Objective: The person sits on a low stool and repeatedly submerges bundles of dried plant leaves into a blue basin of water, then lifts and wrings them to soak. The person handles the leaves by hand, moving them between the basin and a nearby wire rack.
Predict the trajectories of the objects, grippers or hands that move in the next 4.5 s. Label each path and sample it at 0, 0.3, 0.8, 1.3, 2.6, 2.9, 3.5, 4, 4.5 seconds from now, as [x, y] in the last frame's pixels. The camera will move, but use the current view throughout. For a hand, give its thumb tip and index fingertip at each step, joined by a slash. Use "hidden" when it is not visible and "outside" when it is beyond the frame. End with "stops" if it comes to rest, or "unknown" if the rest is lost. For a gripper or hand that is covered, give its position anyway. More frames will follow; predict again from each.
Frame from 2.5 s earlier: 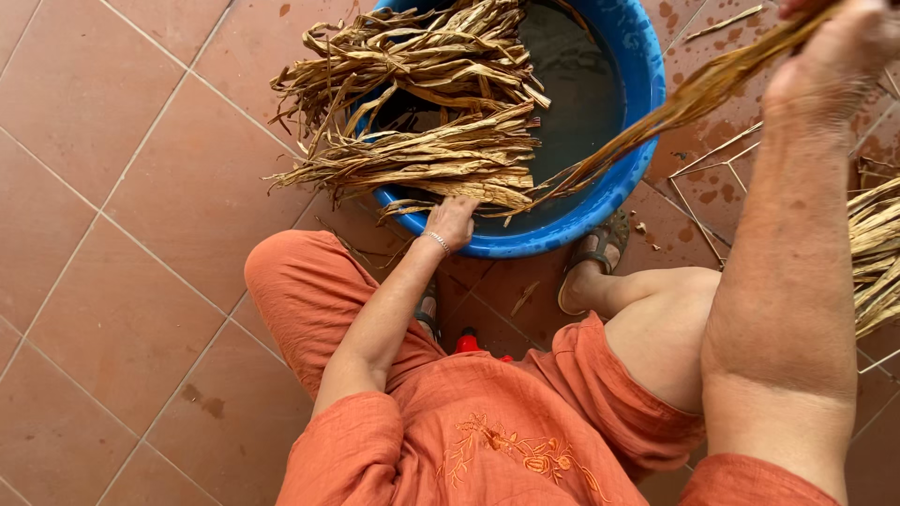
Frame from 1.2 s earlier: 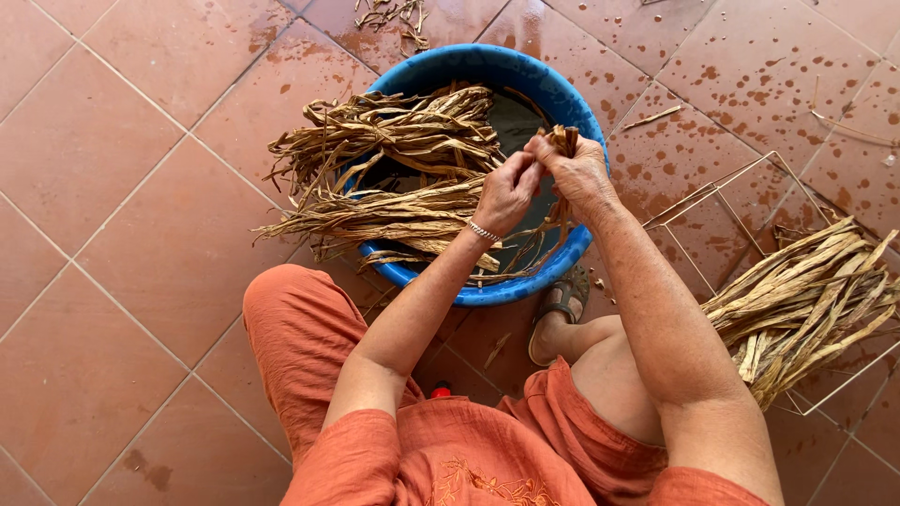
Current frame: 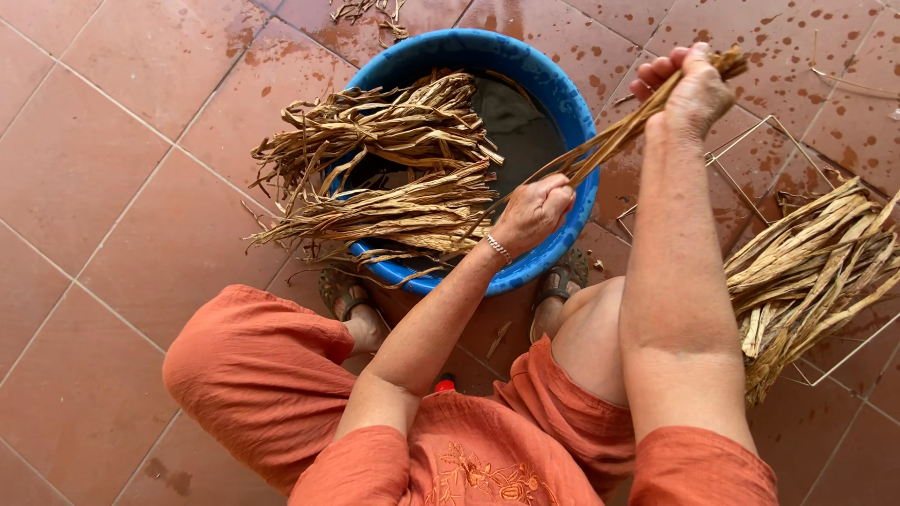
bunch of dried leaf strips: [619, 134] [640, 146] [643, 157] [558, 166] [546, 175] [546, 173] [611, 146] [641, 148] [627, 153]
left hand: [565, 188]/[565, 205] [531, 233]/[530, 248] [463, 252]/[457, 268] [446, 232]/[445, 227] [511, 166]/[520, 162] [527, 152]/[533, 157] [560, 182]/[565, 202] [507, 237]/[507, 251] [436, 268]/[443, 258]
right hand: [703, 44]/[681, 50] [778, 59]/[752, 62] [813, 61]/[795, 67] [546, 126]/[547, 133] [514, 150]/[518, 147] [522, 126]/[511, 140] [671, 51]/[654, 60] [758, 53]/[732, 57] [743, 58]/[716, 63]

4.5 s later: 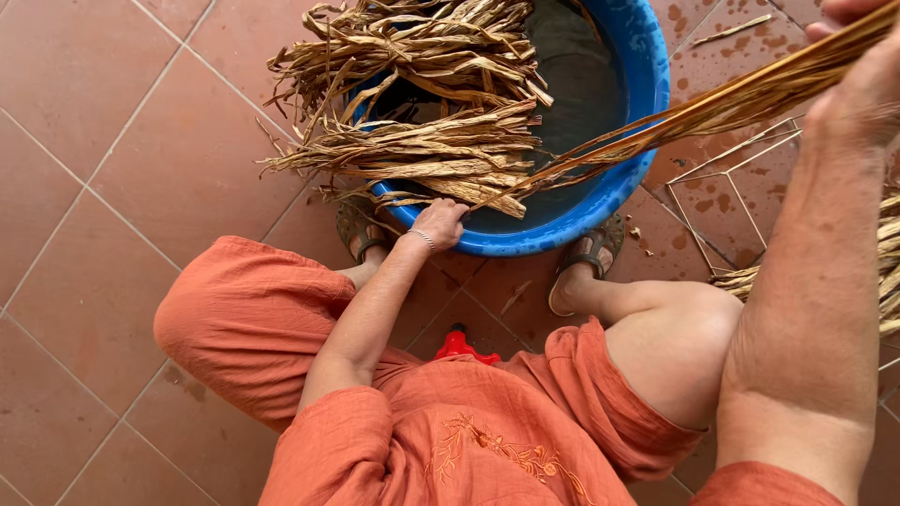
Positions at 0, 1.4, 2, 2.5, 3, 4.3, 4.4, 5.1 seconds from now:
bunch of dried leaf strips: [710, 112] [619, 120] [657, 111] [696, 87] [712, 107] [600, 118] [601, 116] [620, 138]
left hand: [462, 219]/[471, 208] [577, 128]/[586, 122] [625, 122]/[623, 133] [568, 165]/[566, 182] [500, 197]/[497, 212] [572, 109]/[569, 96] [579, 103]/[579, 91] [627, 73]/[620, 84]
right hand: outside/[862, 2] [593, 76]/[595, 76] unknown

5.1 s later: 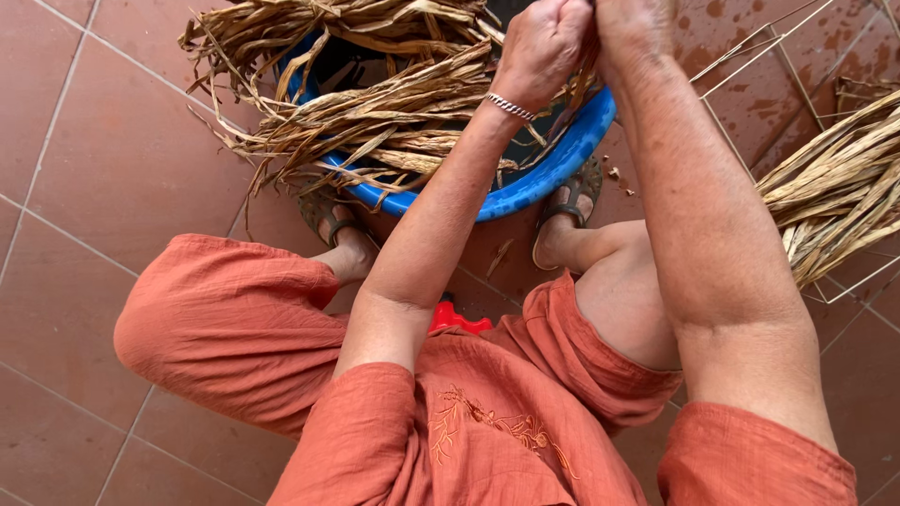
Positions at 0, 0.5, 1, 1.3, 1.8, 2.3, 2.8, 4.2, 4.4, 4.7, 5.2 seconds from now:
bunch of dried leaf strips: [584, 77] [589, 16] [592, 16] [649, 9] [688, 31] [679, 48] [595, 20] outside [657, 13] [730, 124] outside
left hand: outside/[577, 13] [569, 26]/[574, 56] [550, 88]/[554, 119] [538, 136]/[536, 145] [493, 168]/[491, 178] [453, 171]/[454, 178] [492, 154]/[497, 114] [514, 120]/[498, 104] [484, 140]/[477, 119] [494, 80]/[497, 68] outside

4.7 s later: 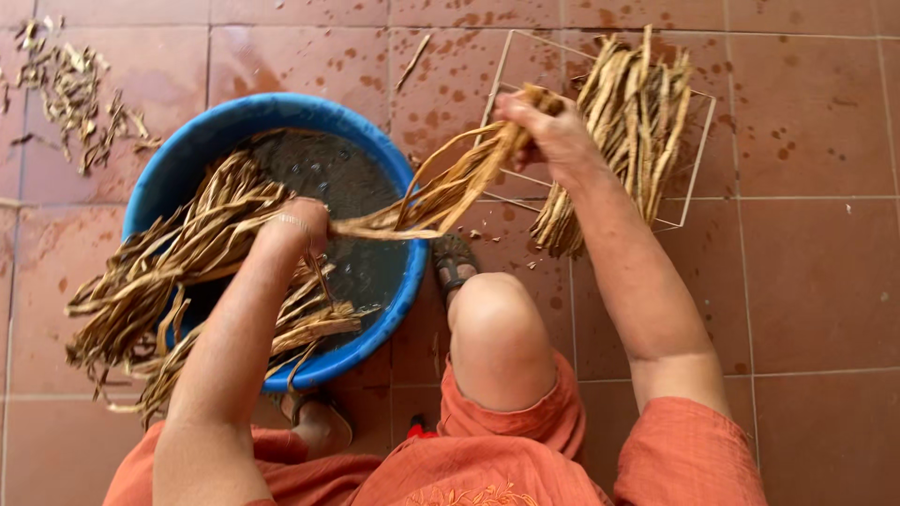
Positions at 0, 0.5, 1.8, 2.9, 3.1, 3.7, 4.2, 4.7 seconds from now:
bunch of dried leaf strips: [450, 190] [704, 68] [594, 206] hidden hidden hidden hidden hidden
thin bunch of dried leaf strips: hidden hidden hidden hidden [303, 324] [331, 261] [343, 236] [324, 212]
left hand: [319, 243]/[318, 233] [525, 103]/[532, 70] [341, 338]/[336, 324] [338, 316]/[339, 311] [342, 292]/[340, 289] [351, 247]/[362, 246] [305, 365]/[278, 339] [335, 213]/[338, 201]
right hand: [508, 103]/[507, 114] [761, 147]/[756, 147] [505, 427]/[501, 418] [356, 249]/[360, 234] [326, 264]/[332, 261] [340, 224]/[338, 233] [372, 140]/[363, 155] [317, 186]/[308, 190]

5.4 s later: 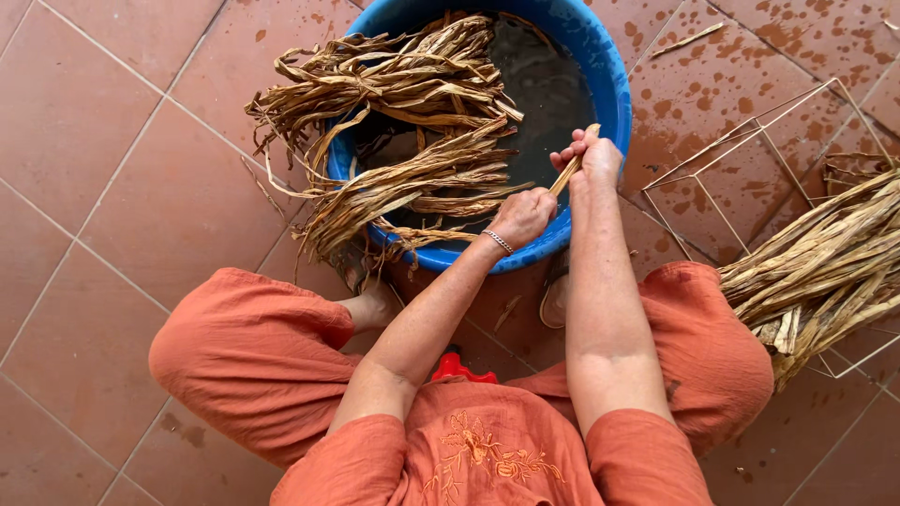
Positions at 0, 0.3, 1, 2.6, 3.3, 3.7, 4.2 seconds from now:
thin bunch of dried leaf strips: [562, 179] [558, 171] [561, 153] [652, 144] [513, 244] [523, 232] [530, 208]
left hand: [549, 195]/[548, 216] [538, 194]/[536, 209] [530, 187]/[528, 201] [471, 237]/[469, 240] [449, 236]/[450, 230] [490, 217]/[490, 204] [532, 140]/[532, 146]
right hand: [585, 121]/[575, 123] [591, 110]/[581, 109] [624, 74]/[615, 68] [762, 1]/outside [542, 157]/[546, 164] [526, 146]/[533, 150] [541, 123]/[525, 127]

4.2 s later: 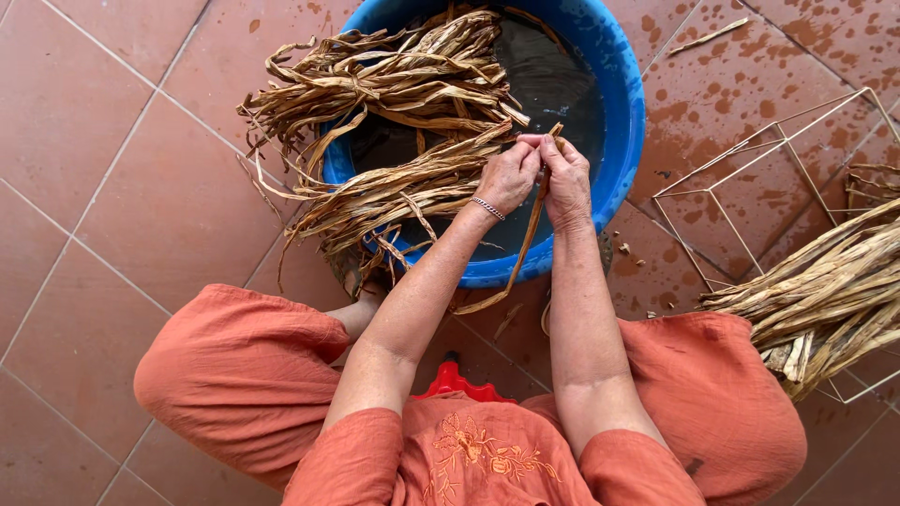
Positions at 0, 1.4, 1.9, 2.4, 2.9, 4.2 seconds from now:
thin bunch of dried leaf strips: [533, 222] [552, 209] [516, 228] [533, 206] [568, 199] [548, 218]
left hand: [537, 151]/[537, 155] [461, 223]/[462, 216] [506, 180]/[502, 176] [538, 171]/[533, 175] [526, 223]/[523, 224] [491, 205]/[496, 197]
right hand: [547, 135]/[530, 138] [595, 119]/[596, 127] [531, 162]/[531, 160] [546, 145]/[531, 151] [645, 138]/[627, 139] [564, 167]/[577, 163]

